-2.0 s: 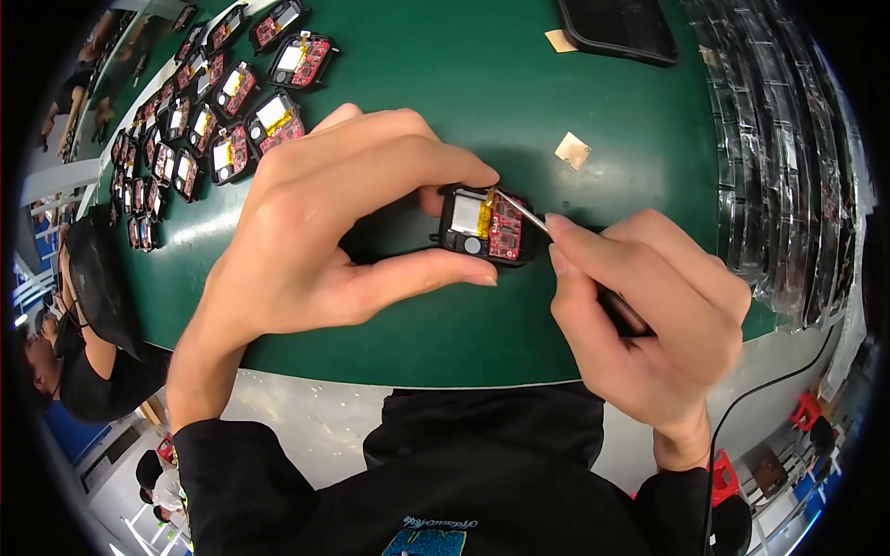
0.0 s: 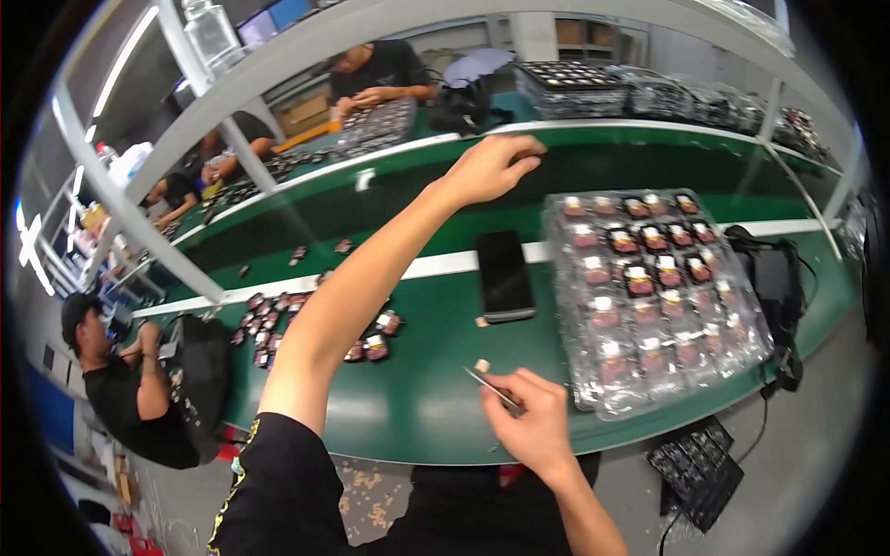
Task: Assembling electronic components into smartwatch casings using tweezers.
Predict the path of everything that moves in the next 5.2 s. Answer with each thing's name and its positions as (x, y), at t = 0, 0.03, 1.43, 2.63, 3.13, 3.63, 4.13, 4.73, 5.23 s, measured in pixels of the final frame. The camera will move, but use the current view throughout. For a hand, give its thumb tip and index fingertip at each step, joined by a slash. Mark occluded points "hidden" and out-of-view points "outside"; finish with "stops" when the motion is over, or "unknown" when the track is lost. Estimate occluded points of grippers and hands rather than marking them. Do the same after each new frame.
metal tweezers: (494, 389) (491, 390) (495, 386) (480, 404) (470, 400) (475, 406) (478, 410) (478, 410) (468, 410)
black smartwatch casing with red circuit board: (343, 247) (343, 247) (418, 378) (429, 388) (429, 385) (425, 390) stops
left hand: (533, 166)/(538, 153) (505, 171)/(508, 159) (425, 384)/(435, 364) (428, 433)/(438, 380) (432, 429)/(433, 379) (417, 437)/(431, 383) (422, 439)/(434, 389) stops
right hand: (482, 391)/(482, 377) (484, 391)/(484, 377) (487, 387)/(490, 373) (483, 408)/(473, 395) (479, 410)/(467, 392) (479, 409)/(467, 394) stops

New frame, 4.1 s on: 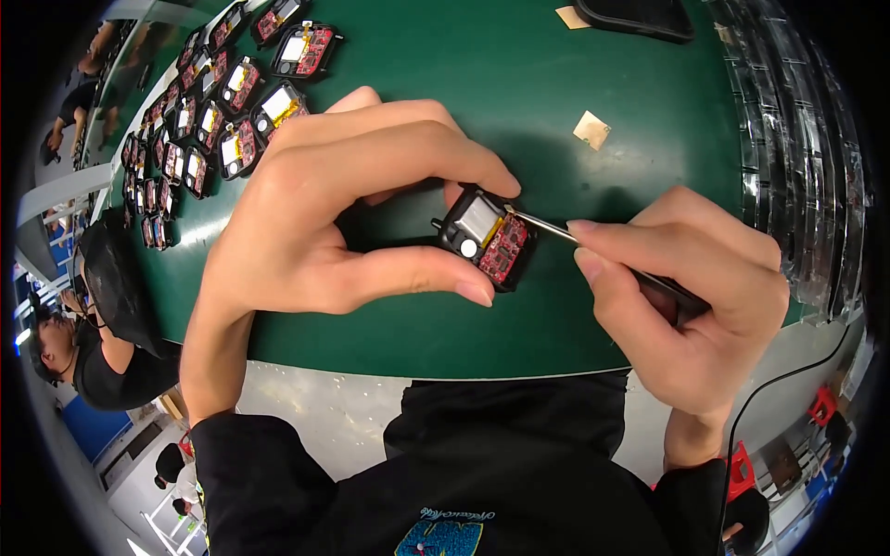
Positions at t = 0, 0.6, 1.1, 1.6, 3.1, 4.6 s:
metal tweezers: (601, 252) (601, 253) (577, 251) (636, 232) (588, 204) (622, 224)
black smartwatch casing with red circuit board: (488, 236) (488, 238) (481, 240) (468, 227) hidden hidden
black smartwatch casing with red circuit board: hidden hidden hidden hidden outside (510, 194)
left hand: (463, 317)/(481, 183) (470, 318)/(476, 192) (466, 311)/(478, 196) (459, 264)/(484, 178) outside (491, 252)/(511, 144)
right hand: (601, 258)/(586, 228) (596, 257)/(584, 225) (594, 257)/(578, 232) (614, 215)/(620, 181) (577, 212)/(576, 175) (611, 227)/(612, 197)

